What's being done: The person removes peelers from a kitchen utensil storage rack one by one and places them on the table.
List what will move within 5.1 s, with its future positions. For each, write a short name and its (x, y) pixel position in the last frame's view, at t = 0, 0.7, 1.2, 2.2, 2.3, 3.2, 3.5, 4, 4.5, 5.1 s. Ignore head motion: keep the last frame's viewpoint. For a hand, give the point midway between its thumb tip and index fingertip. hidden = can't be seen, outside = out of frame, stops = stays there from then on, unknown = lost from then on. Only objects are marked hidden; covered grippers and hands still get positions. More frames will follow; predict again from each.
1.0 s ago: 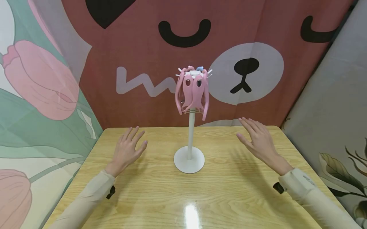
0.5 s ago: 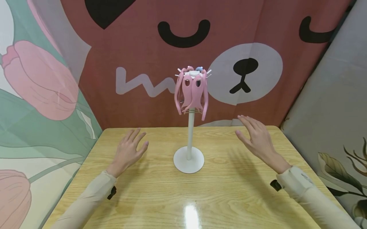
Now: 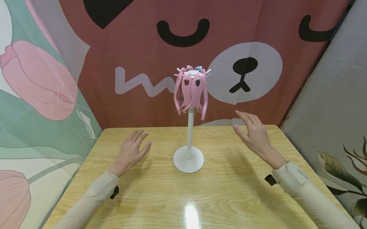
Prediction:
left hand: (150, 139) (156, 138) (159, 138) (165, 139) (166, 139) (175, 140) (178, 139) (182, 138) (187, 137) (189, 136)
right hand: (237, 119) (235, 115) (230, 112) (224, 105) (224, 104) (215, 99) (212, 97) (209, 96) stops

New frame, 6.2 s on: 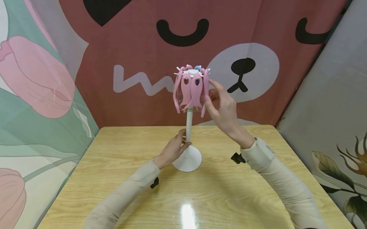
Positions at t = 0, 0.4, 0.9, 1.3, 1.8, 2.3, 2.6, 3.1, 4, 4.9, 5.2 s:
pink peeler: (206, 95) (208, 94) (208, 94) (211, 96) (212, 100) (214, 103) (215, 105) (215, 108) (217, 116) (217, 122) (217, 125)
right hand: (209, 89) (211, 89) (212, 89) (213, 91) (215, 95) (216, 98) (217, 100) (218, 104) (220, 112) (220, 118) (219, 121)

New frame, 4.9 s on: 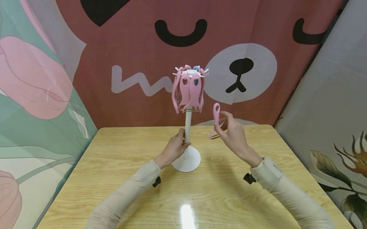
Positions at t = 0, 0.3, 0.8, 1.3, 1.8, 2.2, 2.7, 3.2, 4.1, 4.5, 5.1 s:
pink peeler: (216, 122) (215, 125) (215, 129) (213, 132) (213, 135) (212, 139) (211, 143) (210, 147) (209, 154) (209, 157) (209, 158)
right hand: (219, 119) (218, 121) (216, 124) (215, 127) (214, 130) (213, 134) (212, 138) (211, 141) (210, 150) (210, 155) (210, 158)

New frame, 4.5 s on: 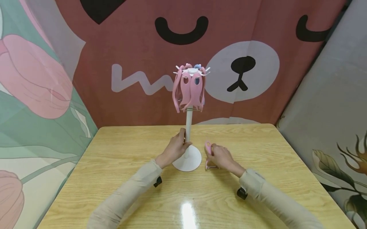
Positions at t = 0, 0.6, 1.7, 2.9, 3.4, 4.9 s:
right hand: (211, 154) (211, 157) (211, 158) (209, 150) (210, 148) (211, 137)

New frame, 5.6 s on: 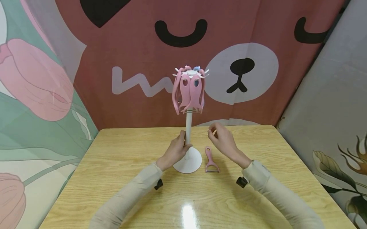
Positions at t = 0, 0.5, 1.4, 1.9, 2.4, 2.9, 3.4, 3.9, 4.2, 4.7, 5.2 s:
right hand: (210, 130) (208, 124) (209, 109) (211, 101) (213, 92) (209, 89) (206, 90) (204, 88) stops

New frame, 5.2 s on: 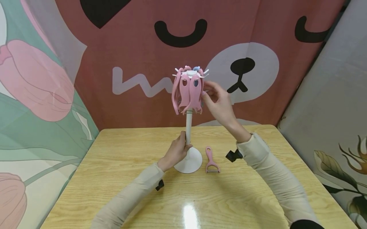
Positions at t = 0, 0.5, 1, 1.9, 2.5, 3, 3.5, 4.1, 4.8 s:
pink peeler: (202, 92) (203, 91) (204, 89) (206, 87) (208, 89) (209, 90) (210, 92) (211, 96) (211, 100)
right hand: (203, 87) (205, 86) (206, 84) (208, 83) (210, 85) (211, 85) (213, 88) (213, 92) (213, 95)

